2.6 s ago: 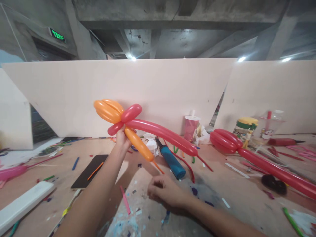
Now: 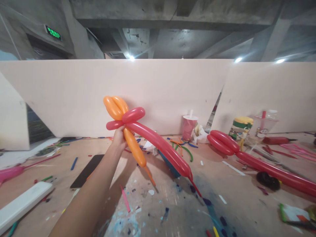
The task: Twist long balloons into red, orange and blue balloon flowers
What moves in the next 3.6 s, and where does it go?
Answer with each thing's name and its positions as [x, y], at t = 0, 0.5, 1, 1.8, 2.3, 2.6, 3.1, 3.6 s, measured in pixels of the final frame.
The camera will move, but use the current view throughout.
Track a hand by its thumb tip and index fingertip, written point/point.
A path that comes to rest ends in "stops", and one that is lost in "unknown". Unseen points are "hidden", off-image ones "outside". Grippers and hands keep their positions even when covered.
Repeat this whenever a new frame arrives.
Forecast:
orange and red balloon flower: [124, 122] [126, 122] [133, 108] [137, 109] [141, 109] [146, 112] [149, 113] [142, 113]
scissors with red and yellow handles: hidden hidden [179, 195] [166, 185] [163, 189] [163, 188] [164, 189] [164, 192]
left hand: [128, 125]/[130, 126] [129, 123]/[130, 126] [134, 110]/[136, 114] [138, 113]/[140, 117] [142, 113]/[144, 118] [146, 116]/[147, 122] [147, 116]/[148, 122] [143, 116]/[142, 121]

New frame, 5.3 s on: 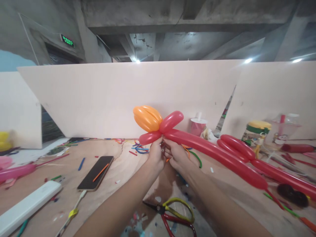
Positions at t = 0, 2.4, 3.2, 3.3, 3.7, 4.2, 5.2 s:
orange and red balloon flower: [162, 132] [163, 126] [166, 134] [166, 132] [170, 126] [174, 139] [176, 137]
left hand: [167, 135]/[166, 140] [183, 141]/[181, 131] [166, 140]/[172, 137] [165, 140]/[171, 137] [167, 139]/[173, 131] [176, 134]/[174, 133] [170, 143]/[177, 135]

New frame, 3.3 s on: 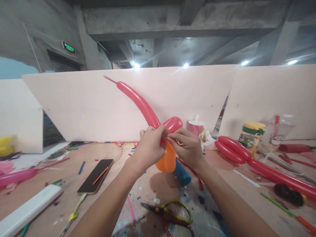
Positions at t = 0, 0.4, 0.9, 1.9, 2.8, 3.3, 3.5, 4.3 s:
orange and red balloon flower: [163, 134] [167, 129] [170, 141] [172, 139] [168, 130] [165, 129] [165, 129] [171, 133]
left hand: [163, 143]/[168, 140] [164, 141]/[170, 133] [172, 136]/[170, 135] [166, 145]/[173, 137] [169, 139]/[172, 130] [164, 130]/[161, 125] [163, 129]/[159, 124] [170, 134]/[170, 132]
right hand: [171, 138]/[166, 139] [172, 135]/[167, 136] [176, 134]/[172, 137] [179, 132]/[176, 134] [172, 136]/[170, 139] [171, 134]/[169, 129] [170, 135]/[166, 126] [173, 134]/[169, 131]

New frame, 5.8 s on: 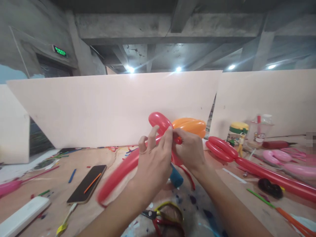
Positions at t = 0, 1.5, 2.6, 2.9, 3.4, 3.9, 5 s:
orange and red balloon flower: [171, 131] [165, 135] [167, 132] [166, 132] [166, 131] [167, 131] [165, 131]
left hand: [160, 152]/[170, 127] [159, 137]/[163, 135] [163, 139]/[167, 132] [161, 140]/[166, 133] [159, 134]/[162, 130] [159, 133]/[163, 129] [162, 135]/[165, 131]
right hand: [171, 136]/[171, 139] [166, 139]/[165, 143] [169, 136]/[167, 137] [168, 137]/[166, 140] [167, 138]/[164, 138] [166, 140]/[163, 141] [169, 137]/[170, 138]

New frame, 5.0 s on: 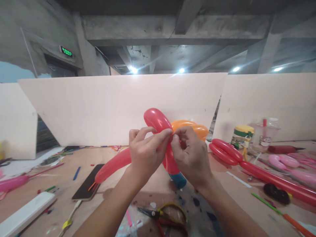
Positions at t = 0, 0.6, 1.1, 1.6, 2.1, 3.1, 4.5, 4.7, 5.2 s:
orange and red balloon flower: [170, 132] [169, 135] [171, 132] [170, 134] [171, 128] [170, 130] [158, 139] [157, 140] [154, 144]
left hand: [167, 136]/[171, 132] [164, 136]/[173, 131] [166, 139]/[174, 130] [165, 138]/[173, 134] [164, 132]/[168, 129] [164, 135]/[167, 132] [156, 141]/[158, 142] [155, 144]/[157, 144] [152, 145]/[154, 146]
right hand: [174, 137]/[175, 138] [174, 136]/[172, 135] [186, 128]/[187, 131] [174, 136]/[170, 136] [177, 132]/[176, 133] [175, 134]/[173, 134] [155, 163]/[159, 164] [147, 180]/[150, 178] [123, 234]/[126, 223]

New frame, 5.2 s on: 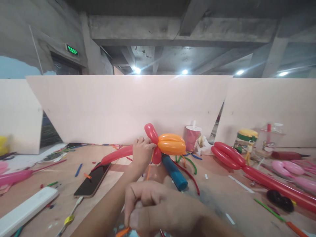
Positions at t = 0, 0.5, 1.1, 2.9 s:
orange and red balloon flower: [157, 144] [155, 143] [162, 138] [174, 142]
left hand: [154, 146]/[156, 146] [153, 146]/[154, 148] [159, 142]/[161, 142] [172, 149]/[167, 154]
right hand: [129, 231]/[131, 221] outside [166, 141]/[170, 141] [163, 200]/[166, 196]

